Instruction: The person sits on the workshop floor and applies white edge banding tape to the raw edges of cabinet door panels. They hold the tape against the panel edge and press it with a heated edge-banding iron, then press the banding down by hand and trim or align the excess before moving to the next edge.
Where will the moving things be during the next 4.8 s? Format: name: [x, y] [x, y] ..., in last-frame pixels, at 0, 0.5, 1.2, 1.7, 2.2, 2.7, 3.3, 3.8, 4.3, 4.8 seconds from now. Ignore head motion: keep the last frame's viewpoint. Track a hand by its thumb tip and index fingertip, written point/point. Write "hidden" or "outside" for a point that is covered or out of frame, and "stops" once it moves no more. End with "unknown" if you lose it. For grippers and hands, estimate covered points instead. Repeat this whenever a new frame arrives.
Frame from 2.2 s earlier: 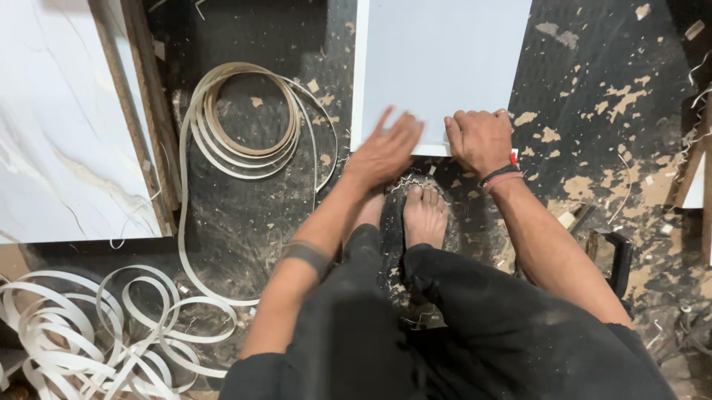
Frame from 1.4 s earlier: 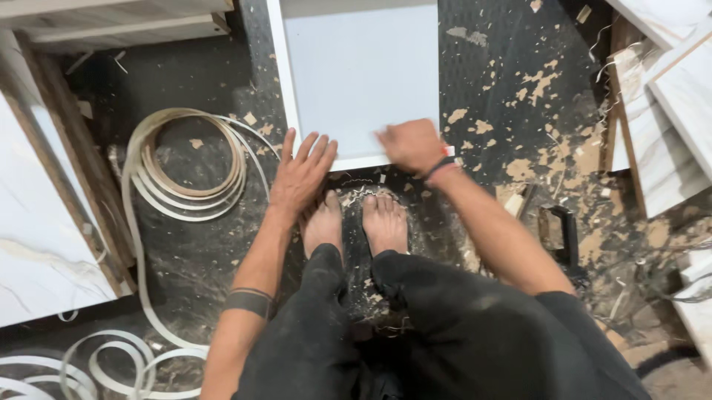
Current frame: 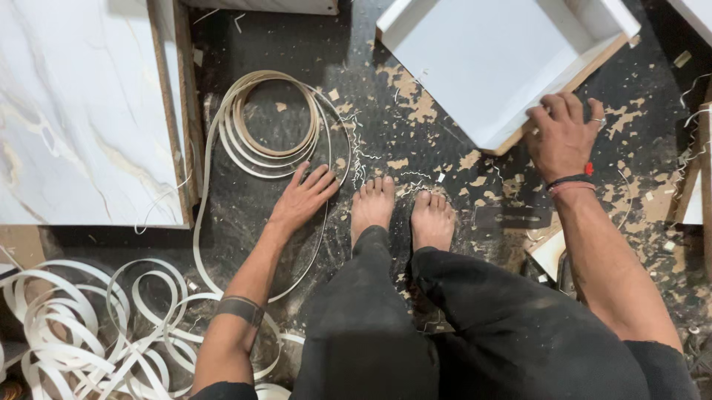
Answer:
white marble-patterned drawer box: [498, 50] [462, 62] [454, 76] stops
white edge banding strip: [200, 217] [196, 212] [335, 125] [342, 141] [350, 159] [347, 158] [342, 160] [333, 160] [325, 158] [286, 155]
black-handled electric iron: [607, 271] [607, 271] [607, 271] [607, 271] [607, 271] [607, 271] [597, 270] [545, 199] [518, 155] [455, 153]
left hand: [321, 197]/[335, 182] [351, 171]/[343, 173] [413, 179]/[408, 187] [434, 160]/[443, 146] [436, 158]/[447, 151] [438, 161]/[458, 151] [441, 161]/[459, 153] [442, 158]/[459, 152] [443, 156]/[450, 150] [392, 157]/[394, 151]
right hand: [526, 126]/[528, 117] [439, 161]/[449, 138] [448, 173]/[447, 167] [508, 154]/[514, 145] [507, 160]/[511, 147] [508, 157]/[512, 144] [622, 261]/[620, 266] [576, 183]/[577, 195] [532, 136]/[547, 139] [459, 132]/[474, 129]

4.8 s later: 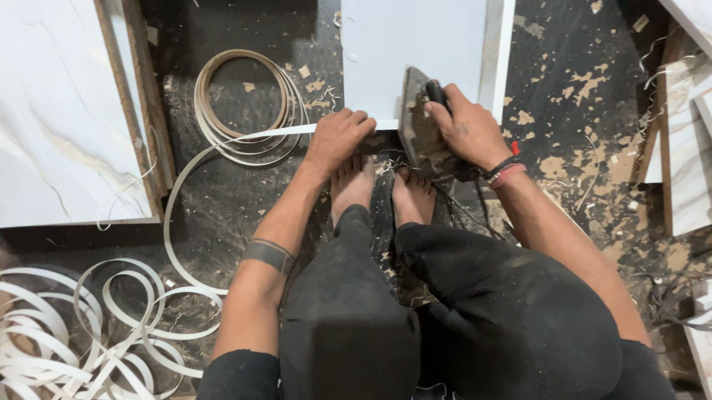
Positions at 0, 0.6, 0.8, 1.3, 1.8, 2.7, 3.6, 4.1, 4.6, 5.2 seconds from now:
white edge banding strip: [256, 134] [265, 132] [263, 133] [242, 135] [232, 139] [230, 139] [221, 159] stops
black-handled electric iron: [428, 124] [478, 127] [482, 126] [383, 130] [365, 129] [363, 128] [364, 129] [429, 125] [461, 127] [446, 126]
left hand: [366, 133]/[368, 127] [363, 132]/[361, 128] [364, 131]/[361, 128] [346, 127]/[346, 119] [341, 121]/[338, 121] [340, 117]/[340, 119] [317, 160]/[314, 140] [350, 134]/[350, 111] [353, 129]/[355, 121] [353, 131]/[351, 119]
right hand: [431, 103]/[445, 100] [489, 103]/[499, 98] [495, 104]/[509, 106] [384, 115]/[401, 104] [372, 111]/[391, 103] [370, 109]/[389, 99] [367, 109]/[386, 99] [434, 99]/[447, 95] [464, 101]/[474, 93] [434, 107]/[443, 96]

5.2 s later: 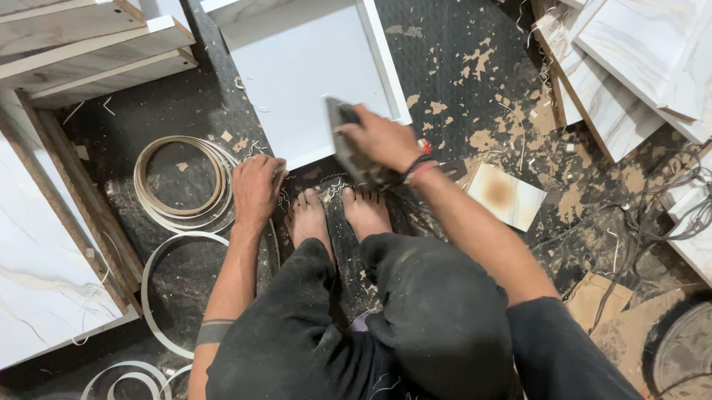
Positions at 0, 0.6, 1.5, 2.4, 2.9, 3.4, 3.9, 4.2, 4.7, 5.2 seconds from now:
white marble-patterned drawer box: [309, 76] [309, 76] [309, 76] [309, 76] [309, 76] [309, 76] [309, 76] [302, 78] [321, 59] [324, 59]
black-handled electric iron: [356, 142] [496, 174] [513, 184] stops
flat dark metal trimming blade: hidden [440, 177] hidden hidden hidden hidden hidden hidden hidden [430, 126]
left hand: [286, 172]/[281, 162] [285, 173]/[282, 166] [285, 137]/[281, 125] [322, 172]/[304, 140] [343, 151]/[348, 122] [286, 173]/[282, 144] [285, 179]/[285, 147] [258, 170]/[254, 148] [300, 137]/[303, 123] [296, 154]/[301, 131]
right hand: [344, 128]/[352, 115] [501, 159]/[502, 155] [304, 135]/[318, 137] [352, 144]/[355, 118] [363, 139]/[358, 117] [328, 154]/[326, 129] [359, 143]/[358, 107] [410, 115]/[419, 92] [414, 185]/[407, 171] [450, 112]/[442, 107]

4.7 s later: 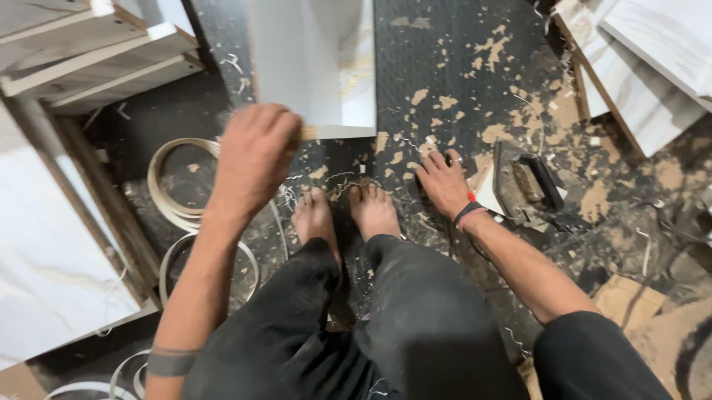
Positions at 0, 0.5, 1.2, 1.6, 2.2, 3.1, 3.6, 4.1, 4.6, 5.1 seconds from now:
white marble-patterned drawer box: [311, 61] [313, 62] [328, 82] [329, 81] [330, 85] [331, 89] [335, 81] [333, 66] [339, 67] [350, 85]
flat dark metal trimming blade: hidden [439, 121] [367, 172] [362, 158] [367, 171] [365, 177] [362, 158] [395, 57] [391, 141] [378, 128]
left hand: [296, 140]/[298, 126] [291, 158]/[295, 135] [307, 124]/[302, 88] [309, 128]/[305, 89] [308, 127]/[305, 91] [309, 128]/[306, 93] [311, 129]/[308, 91] [316, 136]/[313, 98] [310, 122]/[308, 89] [313, 122]/[315, 94]
right hand: [423, 182]/[416, 168] [458, 107]/[451, 102] [363, 159]/[367, 133] [362, 143]/[364, 118] [355, 166]/[368, 130] [363, 159]/[364, 139] [364, 128]/[368, 107] [393, 29]/[388, 22] [374, 117]/[387, 105] [385, 145]/[369, 116]

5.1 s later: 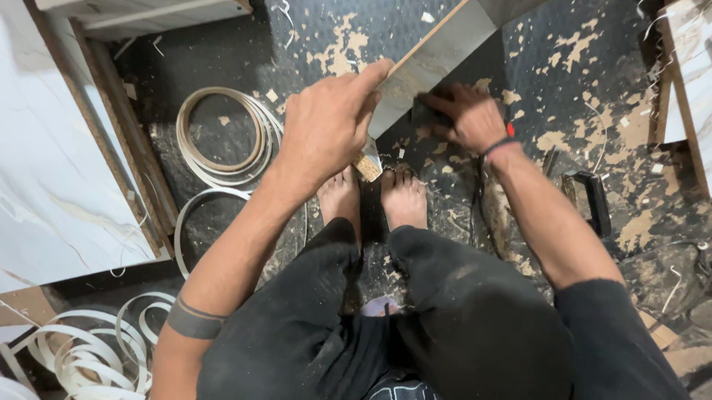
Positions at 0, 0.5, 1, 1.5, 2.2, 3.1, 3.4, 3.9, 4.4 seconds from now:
white marble-patterned drawer box: [428, 64] [429, 68] [422, 78] [351, 60] [388, 91] [370, 103] [335, 74] [359, 49] [350, 59]
flat dark metal trimming blade: [428, 111] [385, 124] [407, 141] [453, 141] hidden [442, 39] [434, 117] [404, 96] [403, 113]
left hand: [376, 99]/[386, 68] [377, 104]/[389, 70] [367, 96]/[377, 62] [343, 153]/[332, 138] [364, 165]/[355, 161] [340, 157]/[344, 153] [288, 105]/[288, 99] [365, 126]/[307, 24] [367, 111]/[331, 26]
right hand: [432, 130]/[422, 95] [394, 149]/[375, 130] [402, 153]/[411, 128] [453, 109]/[448, 100] [411, 161]/[414, 141] [421, 26]/[423, 15] [420, 136]/[438, 97] [399, 107]/[402, 83] [334, 122]/[326, 97]

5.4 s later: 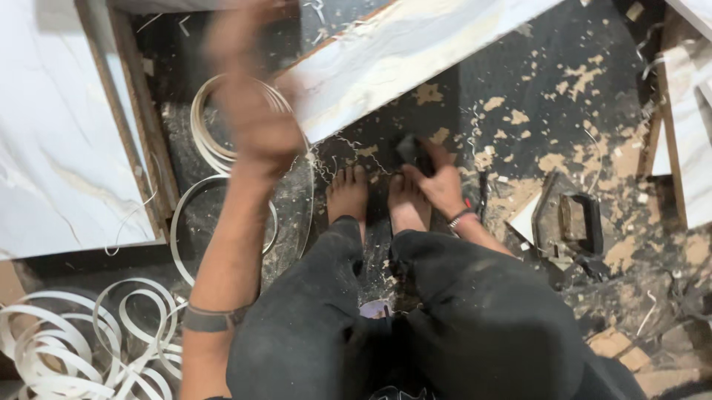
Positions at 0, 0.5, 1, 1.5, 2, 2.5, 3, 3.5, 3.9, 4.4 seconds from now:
white marble-patterned drawer box: [406, 53] [405, 35] [437, 76] [436, 74] [434, 78] [417, 88] [444, 49] [475, 42] [479, 61] hidden
flat dark metal trimming blade: [412, 153] [435, 167] [396, 144] [363, 151] [439, 112] [470, 176] [460, 166] [458, 128] [469, 119] hidden
left hand: [312, 76]/[269, 12] [309, 83]/[308, 68] [425, 55]/[414, 51] [423, 61]/[416, 52] [425, 56]/[414, 51] [271, 125]/[261, 79] [348, 136]/[309, 61] [470, 105]/outside [438, 114]/outside unknown
right hand: [406, 169]/[419, 138] [425, 176]/[436, 155] [398, 154]/[398, 128] [352, 156]/[351, 143] [433, 99]/[434, 87] [470, 155]/[471, 147] [463, 156]/[456, 146] [455, 139]/[463, 108] [470, 128]/[472, 106] [400, 129]/[403, 120]

